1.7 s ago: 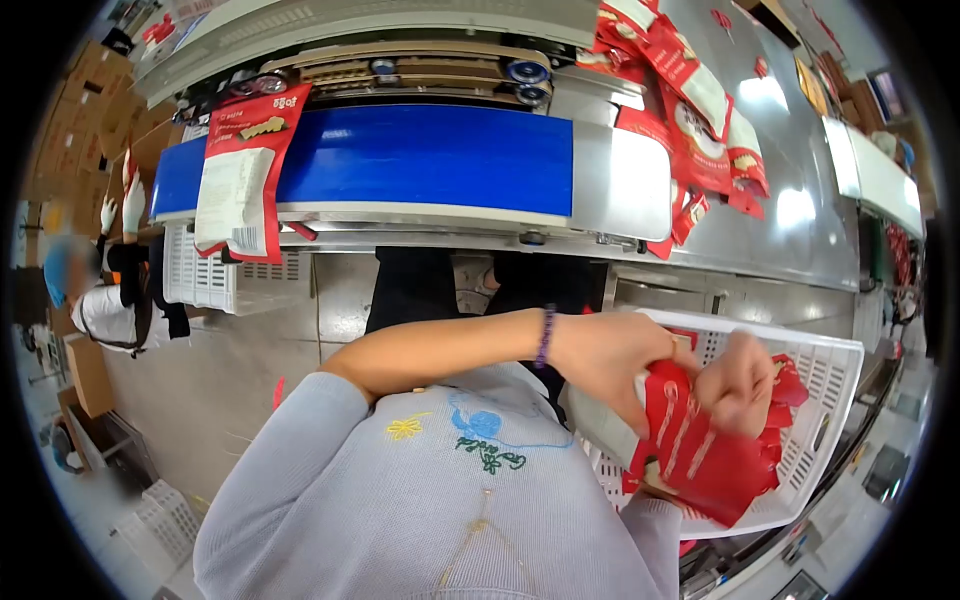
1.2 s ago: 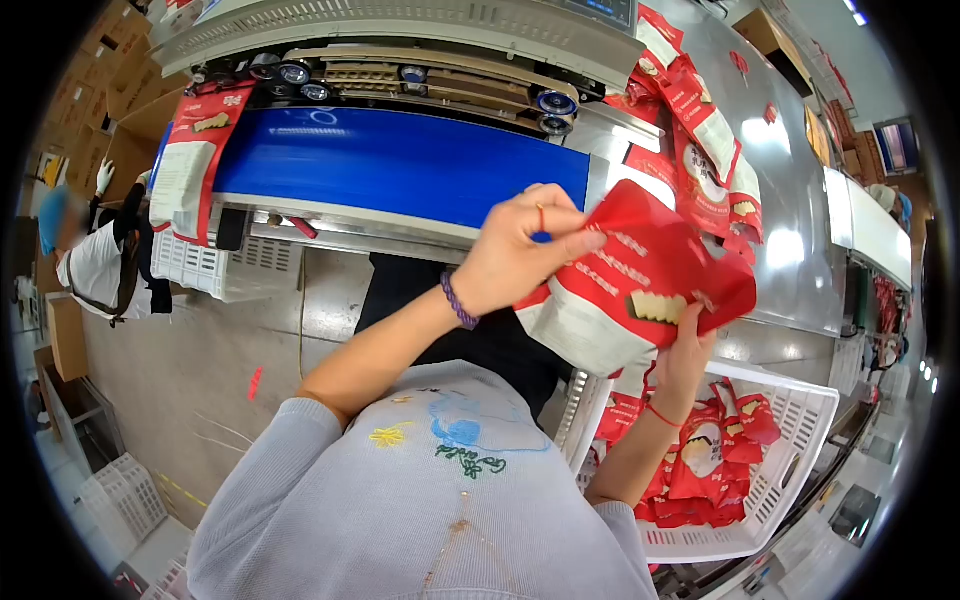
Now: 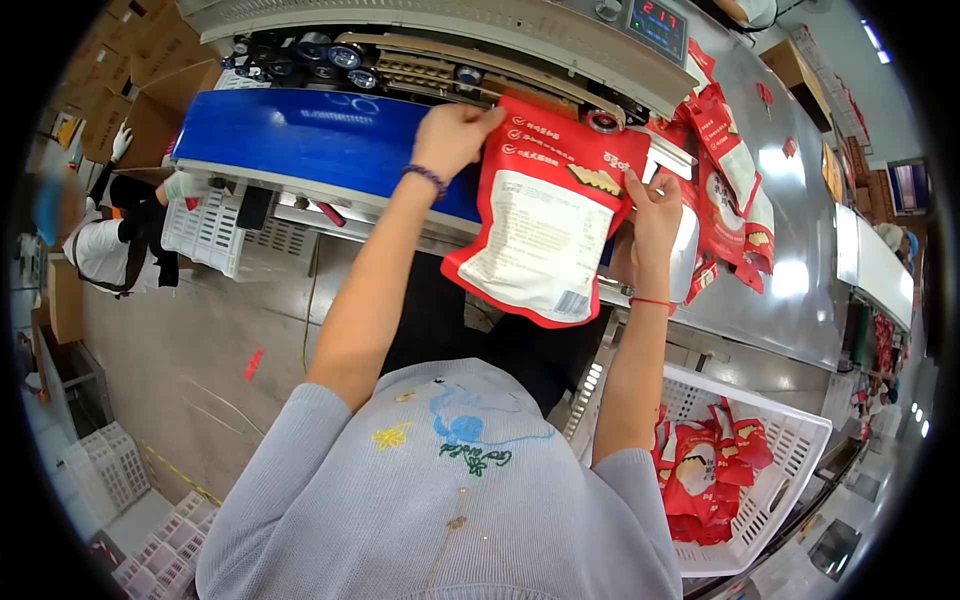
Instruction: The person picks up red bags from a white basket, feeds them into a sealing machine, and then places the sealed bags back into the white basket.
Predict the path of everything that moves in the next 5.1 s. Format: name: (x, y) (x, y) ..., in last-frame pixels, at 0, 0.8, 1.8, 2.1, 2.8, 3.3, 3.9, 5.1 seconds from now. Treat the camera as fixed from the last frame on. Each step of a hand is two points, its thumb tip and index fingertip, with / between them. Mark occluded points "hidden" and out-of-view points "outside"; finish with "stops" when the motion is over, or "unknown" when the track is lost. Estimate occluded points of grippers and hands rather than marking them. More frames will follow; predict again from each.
red snack bag: (547, 213) (587, 182) (587, 182) (587, 182) hidden hidden hidden hidden
red snack bag: hidden (701, 430) (641, 287) (638, 255) (478, 181) (289, 128) stops
red snack bag: hidden hidden hidden hidden (716, 420) (692, 414) (720, 407) (621, 226)
left hand: (500, 110)/(488, 129) (627, 283)/(622, 293) (632, 238)/(632, 252) (624, 163)/(619, 174) (445, 89)/(455, 89) (656, 251)/(653, 268) (680, 421)/(719, 383) (570, 126)/(564, 144)
right hand: (632, 169)/(647, 181) (736, 420)/(729, 424) (714, 308)/(711, 294) (723, 216)/(720, 217) (644, 163)/(646, 165) (674, 424)/(659, 422) (710, 430)/(729, 414) (687, 178)/(704, 196)

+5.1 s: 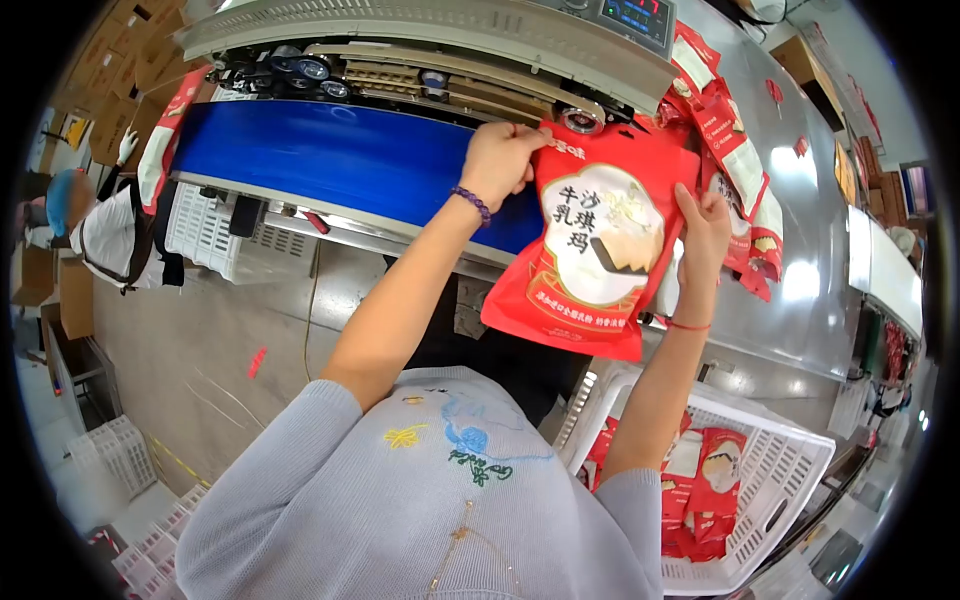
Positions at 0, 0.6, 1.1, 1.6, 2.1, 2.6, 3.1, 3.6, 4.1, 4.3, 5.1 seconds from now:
red snack bag: (597, 240) (515, 185) (515, 185) (515, 185) (515, 185) (515, 185) hidden hidden hidden hidden hidden
red snack bag: hidden (655, 420) (682, 416) (602, 359) (636, 267) (576, 232) (518, 188) (512, 202) stops
red snack bag: hidden hidden hidden hidden hidden hidden (590, 401) (601, 387) (656, 469) (613, 449) (637, 282)
left hand: (551, 129)/(545, 149) (430, 123)/(461, 134) (601, 430)/(672, 367) (569, 310)/(576, 295) (604, 165)/(598, 175) (524, 123)/(513, 131) (466, 131)/(481, 137) (565, 262)/(572, 270) (589, 436)/(635, 411) (584, 388)/(610, 381) (608, 175)/(602, 188)
right hand: (682, 184)/(701, 204) (656, 452)/(648, 459) (704, 444)/(697, 423) (710, 421)/(773, 395) (710, 240)/(708, 240) (662, 172)/(678, 195) (688, 410)/(674, 411) (578, 416)/(592, 416) (656, 423)/(648, 399) (726, 453)/(734, 370) (719, 246)/(717, 242)

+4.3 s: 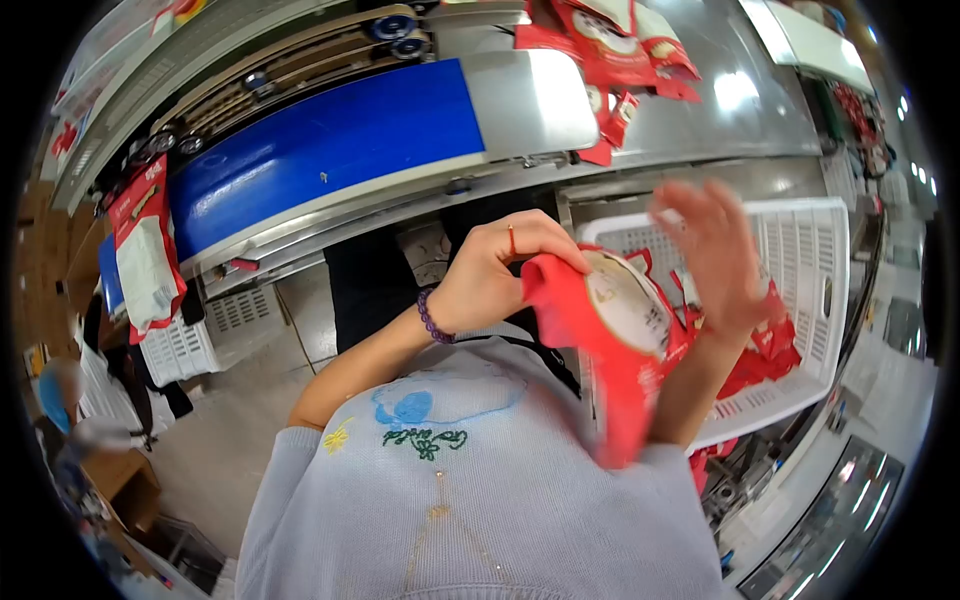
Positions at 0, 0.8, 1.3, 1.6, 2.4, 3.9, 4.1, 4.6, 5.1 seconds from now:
red snack bag: (607, 337) (549, 147) (506, 161) (494, 143) (178, 203) (178, 203) (178, 203) (178, 203) hidden
red snack bag: (715, 308) (715, 308) (715, 308) (716, 300) (716, 281) hidden hidden (599, 290) (576, 162)
left hand: (560, 284)/(580, 262) (460, 67)/(465, 83) (436, 80)/(437, 93) (410, 62)/(415, 77) (581, 188)/(584, 202) unknown
right hand: (752, 276)/(707, 178) (621, 68)/(619, 68) (605, 74)/(636, 101) (566, 42)/(595, 61) (732, 274)/(725, 269) (560, 202)/(549, 198) (568, 196)/(554, 190) (642, 170)/(622, 157) (651, 114)/(641, 117)

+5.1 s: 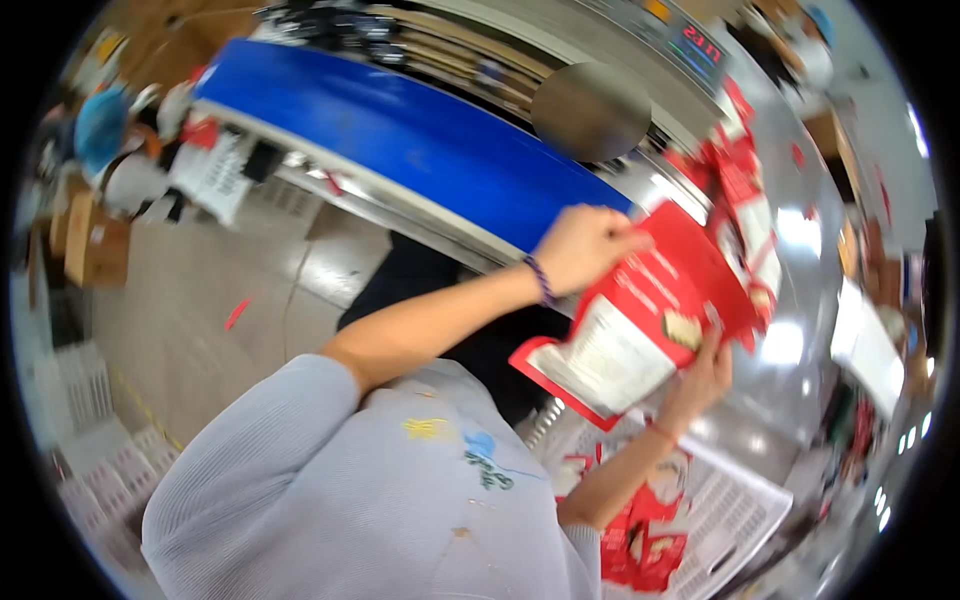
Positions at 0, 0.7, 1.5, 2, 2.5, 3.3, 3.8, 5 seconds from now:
red snack bag: (638, 318) (590, 241) (265, 76) (265, 76) (265, 76) (265, 76) hidden hidden
red snack bag: (666, 493) (666, 493) (656, 454) (650, 475) (638, 500) (625, 323) (651, 288) (603, 207)
red snack bag: hidden hidden (636, 459) (636, 459) hidden hidden hidden (600, 451)
left hand: (647, 240)/(624, 243) (533, 121)/(523, 139) (625, 352)/(608, 365) (604, 391)/(590, 392) (617, 464)/(683, 407) (596, 308)/(606, 286) (648, 202)/(639, 213) (604, 311)/(598, 320)
right hand: (712, 329)/(703, 324) (674, 215)/(678, 237) (642, 481)/(636, 480) (634, 492)/(632, 496) (661, 534)/(680, 534) (683, 339)/(690, 317) (714, 287)/(717, 280) (602, 484)/(596, 496)

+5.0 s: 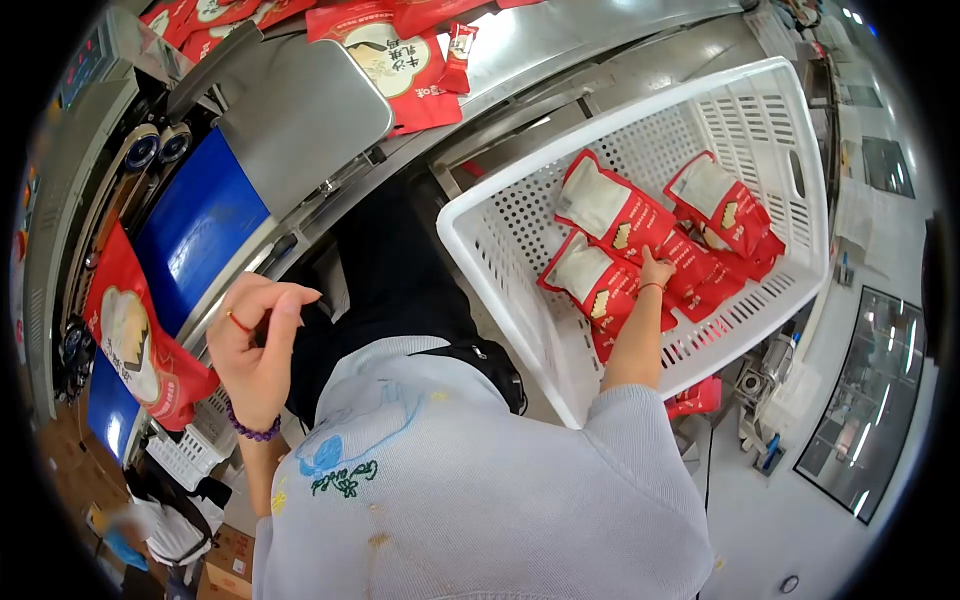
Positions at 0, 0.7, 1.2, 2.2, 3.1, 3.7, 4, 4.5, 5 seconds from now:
red snack bag: (618, 213) (459, 463) (221, 318) (194, 270) (102, 519) (102, 519) (102, 519) (102, 519) hidden
red snack bag: hidden hidden hidden hidden (501, 337) (262, 379) (270, 262) (239, 258) (271, 254)
left hand: (288, 291)/(303, 294) (392, 462)/(376, 426) (219, 273)/(226, 259) (101, 321)/(106, 301) (431, 407)/(436, 318) (241, 392)/(215, 342) (201, 222)/(219, 234) (175, 206)/(184, 206) (186, 197)/(206, 200)
right hand: (651, 239)/(661, 252) (588, 512)/(493, 475) (364, 169)/(367, 141) (291, 77)/(314, 63) (533, 384)/(553, 384) (396, 298)/(394, 189) (354, 128)/(369, 119) (420, 36)/(410, 49) (344, 67)/(357, 58)

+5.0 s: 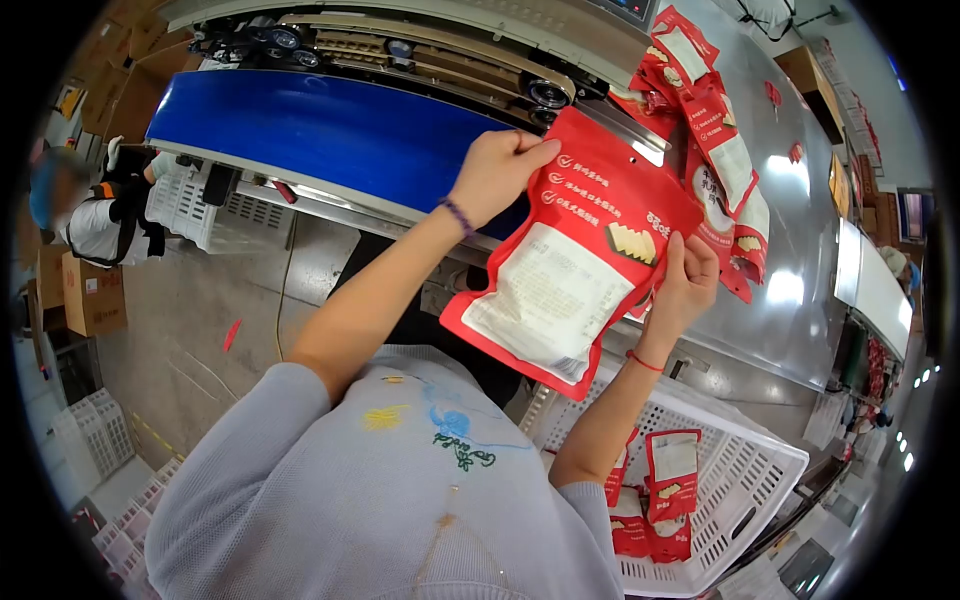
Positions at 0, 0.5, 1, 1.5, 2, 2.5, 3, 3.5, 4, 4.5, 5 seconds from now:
red snack bag: (573, 255) (532, 232) (464, 171) (464, 171) (464, 171) (464, 171) (464, 171) hidden hidden hidden hidden
red snack bag: hidden hidden (606, 427) (599, 432) (665, 417) (620, 316) (628, 258) (563, 224) (502, 155) stops
left hand: (556, 141)/(550, 157) (512, 109)/(508, 124) (399, 144)/(418, 165) (566, 318)/(557, 334) (600, 385)/(649, 345) (528, 295)/(531, 241) (587, 186)/(580, 185) (538, 110)/(532, 124) (625, 477)/(674, 464) outside outside
right hand: (681, 233)/(685, 234) (648, 189)/(664, 211) (582, 155)/(594, 157) (605, 461)/(606, 469) (662, 439)/(672, 448) (597, 320)/(654, 289) (687, 276)/(683, 269) (655, 187)/(660, 187) (603, 175)/(596, 176) (635, 477)/(636, 469) (672, 477)/(669, 474)

